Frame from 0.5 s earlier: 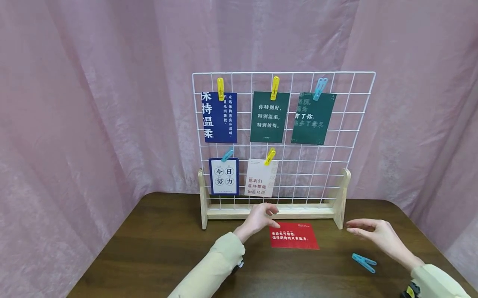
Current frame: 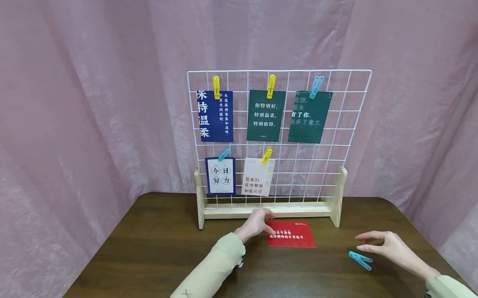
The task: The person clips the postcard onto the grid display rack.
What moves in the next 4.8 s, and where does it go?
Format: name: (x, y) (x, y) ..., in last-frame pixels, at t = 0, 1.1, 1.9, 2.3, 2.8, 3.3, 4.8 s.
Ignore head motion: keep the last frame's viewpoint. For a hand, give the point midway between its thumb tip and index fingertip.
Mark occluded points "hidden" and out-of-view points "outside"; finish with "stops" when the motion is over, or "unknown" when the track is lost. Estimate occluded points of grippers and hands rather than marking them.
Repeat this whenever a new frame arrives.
red postcard: (291, 234) (291, 236) (293, 237) (293, 233) (297, 221) (299, 187) (304, 173)
light blue clothespin: (360, 260) (359, 259) (359, 258) (359, 254) (357, 235) (350, 206) (325, 156)
left hand: (272, 224) (274, 233) (275, 235) (276, 225) (277, 209) (277, 181) (281, 171)
right hand: (357, 241) (359, 251) (362, 258) (363, 254) (361, 234) (354, 207) (327, 155)

